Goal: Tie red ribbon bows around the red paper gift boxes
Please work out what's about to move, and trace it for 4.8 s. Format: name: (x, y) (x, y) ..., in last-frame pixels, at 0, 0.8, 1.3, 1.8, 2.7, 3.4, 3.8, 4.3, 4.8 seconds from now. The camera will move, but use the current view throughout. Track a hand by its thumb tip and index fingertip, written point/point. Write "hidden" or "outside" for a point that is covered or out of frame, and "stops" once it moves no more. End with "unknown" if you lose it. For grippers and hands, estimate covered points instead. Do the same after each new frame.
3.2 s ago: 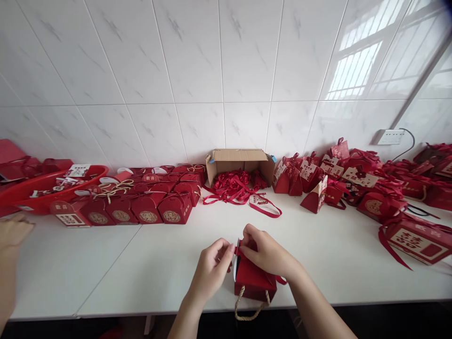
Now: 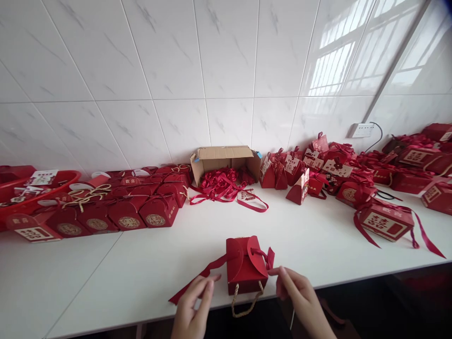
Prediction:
red satin ribbon: (244, 253) (242, 250) (235, 240) (218, 242) (216, 245) (224, 210) (229, 210) (222, 220) (230, 250)
left hand: (215, 279)/(220, 279) (180, 234)/(186, 224) (208, 207)/(212, 199) (199, 196)/(206, 184) (191, 191)/(203, 184) (227, 205)/(207, 163) (229, 218)/(223, 177) (216, 209)/(223, 196) (165, 249)/(163, 233)
right hand: (281, 265)/(268, 272) (283, 232)/(286, 229) (258, 205)/(257, 207) (245, 206)/(245, 209) (248, 200)/(247, 199) (233, 204)/(231, 206) (239, 207)/(236, 221) (244, 223)/(223, 221) (297, 236)/(297, 249)

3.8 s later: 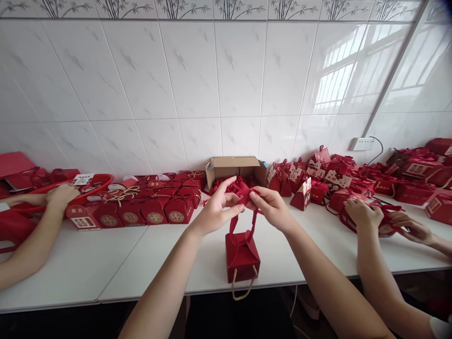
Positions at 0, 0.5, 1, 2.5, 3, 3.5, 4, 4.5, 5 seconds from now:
red satin ribbon: (244, 200) (238, 208) (241, 238) (241, 246) (246, 246) (249, 237) (242, 242) (236, 242) (244, 231)
left hand: (244, 204)/(239, 178) (235, 199)/(239, 191) (192, 233)/(191, 221) (229, 243)/(220, 257) (224, 241)/(219, 239) (239, 235)/(235, 221) (231, 242)/(225, 234) (228, 244)/(221, 256) (251, 227)/(251, 229)
right hand: (251, 196)/(248, 207) (253, 210)/(238, 208) (296, 230)/(297, 242) (255, 241)/(262, 253) (269, 240)/(265, 244) (261, 236)/(258, 229) (246, 237)/(242, 241) (245, 238)/(243, 244) (239, 245)/(235, 250)

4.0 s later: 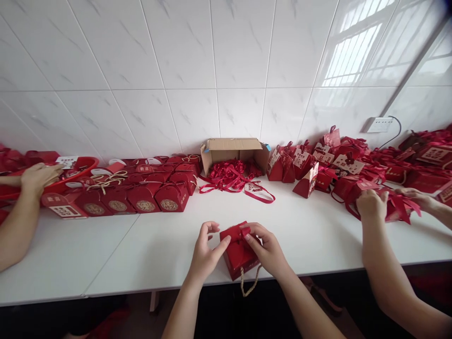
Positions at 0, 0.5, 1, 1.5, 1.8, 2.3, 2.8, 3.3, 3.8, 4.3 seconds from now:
red gift box with gold cord handle: (239, 250) (240, 251) (233, 257) (234, 263) (233, 261) (234, 259) stops
red satin ribbon: (239, 237) (234, 237) (242, 225) (238, 232) (237, 232) (236, 232) (236, 233) (237, 237) (241, 241) (240, 244)
left hand: (227, 237)/(220, 227) (224, 241)/(216, 254) (251, 222)/(251, 224) (234, 239)/(232, 240) (233, 241)/(230, 244) (232, 241)/(227, 243) (232, 239)/(226, 242) (234, 234)/(230, 233) (234, 241)/(238, 243) (231, 244)/(238, 244)
right hand: (245, 234)/(240, 237) (244, 233)/(241, 239) (236, 242)/(232, 247) (237, 238)/(241, 236) (237, 238)/(240, 238) (239, 238)/(237, 235) (239, 244)/(233, 238) (238, 243)/(236, 250) (248, 239)/(242, 242) (253, 243)/(243, 240)

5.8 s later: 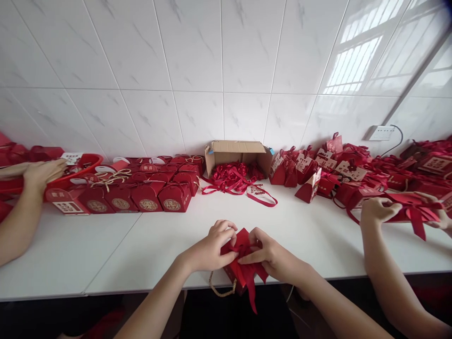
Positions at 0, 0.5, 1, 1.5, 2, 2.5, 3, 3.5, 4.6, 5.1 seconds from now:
red gift box with gold cord handle: (242, 261) (242, 260) (244, 261) (245, 262) (246, 264) (246, 265) (247, 262) (265, 240) (329, 197) (329, 197)
red satin ribbon: (242, 252) (244, 255) (246, 252) (247, 252) (246, 254) (247, 254) (247, 253) (269, 235) (330, 186) (330, 186)
red gift box with red cord handle: (174, 198) (174, 198) (174, 198) (174, 198) (174, 198) (174, 198) (174, 198) (174, 198) (198, 200) (223, 209)
red satin ribbon: (263, 200) (263, 200) (263, 200) (263, 200) (263, 200) (263, 200) (263, 200) (263, 200) (263, 200) (252, 203)
left hand: (232, 253)/(233, 251) (240, 251)/(235, 251) (244, 246)/(233, 252) (244, 250)/(229, 251) (245, 261)/(244, 248) (248, 251)/(242, 259) (243, 257)/(238, 238) (207, 242)/(201, 239) (202, 208)/(195, 197) (214, 204)/(219, 201)
right hand: (252, 259)/(236, 264) (250, 259)/(236, 265) (251, 256)/(242, 269) (258, 241)/(272, 245) (255, 239)/(256, 245) (257, 238)/(263, 247) (268, 249)/(260, 238) (270, 255)/(286, 225) (273, 233)/(269, 224) (252, 205)/(254, 206)

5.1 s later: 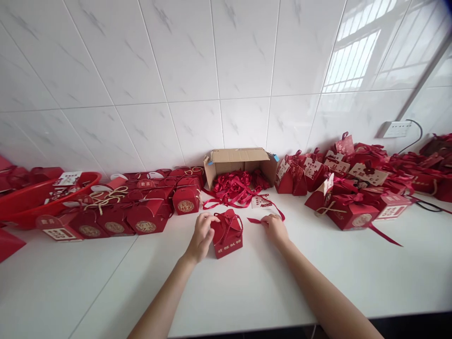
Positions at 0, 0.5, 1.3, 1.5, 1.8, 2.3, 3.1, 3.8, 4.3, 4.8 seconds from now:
red gift box with red cord handle: (227, 234) (230, 232) (237, 235) (237, 238) (237, 239) (239, 240) (240, 238) (234, 243) (235, 246) (236, 246)
red satin ribbon: (260, 220) (261, 213) (259, 215) (260, 218) (259, 222) (258, 222) (270, 202) (249, 239) stops
left hand: (215, 228)/(221, 221) (232, 229)/(226, 228) (236, 224)/(239, 217) (238, 225)/(244, 220) (232, 221)/(242, 223) (239, 225)/(240, 230) (237, 243)/(239, 228) (216, 224)/(219, 218) (217, 223)/(221, 219) (219, 218)/(225, 221)
right hand: (260, 220)/(261, 222) (262, 216)/(261, 218) (265, 220)/(262, 219) (267, 221)/(263, 221) (265, 227)/(261, 226) (259, 228)/(253, 224) (292, 183)/(290, 182) (229, 223)/(233, 231) (225, 224)/(234, 233) (228, 223)/(237, 230)

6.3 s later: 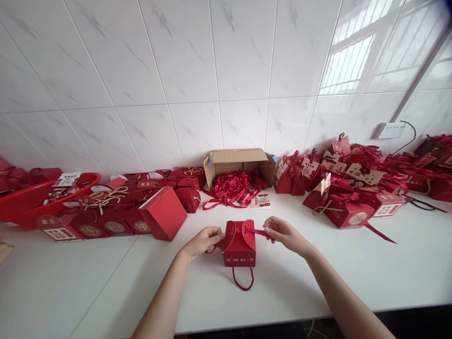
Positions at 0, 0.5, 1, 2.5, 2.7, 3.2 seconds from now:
red satin ribbon: (251, 231) (251, 232) (249, 230) (244, 222) (243, 220) (245, 213)
left hand: (227, 233)/(218, 242) (213, 241)/(212, 240) (217, 243)/(216, 231) (221, 191)/(222, 186) (224, 190)/(226, 186) (233, 191)/(240, 196)
right hand: (265, 227)/(265, 231) (273, 232)/(272, 228) (273, 234)/(265, 233) (267, 188)/(262, 194) (265, 188)/(260, 193) (261, 182)/(258, 185)

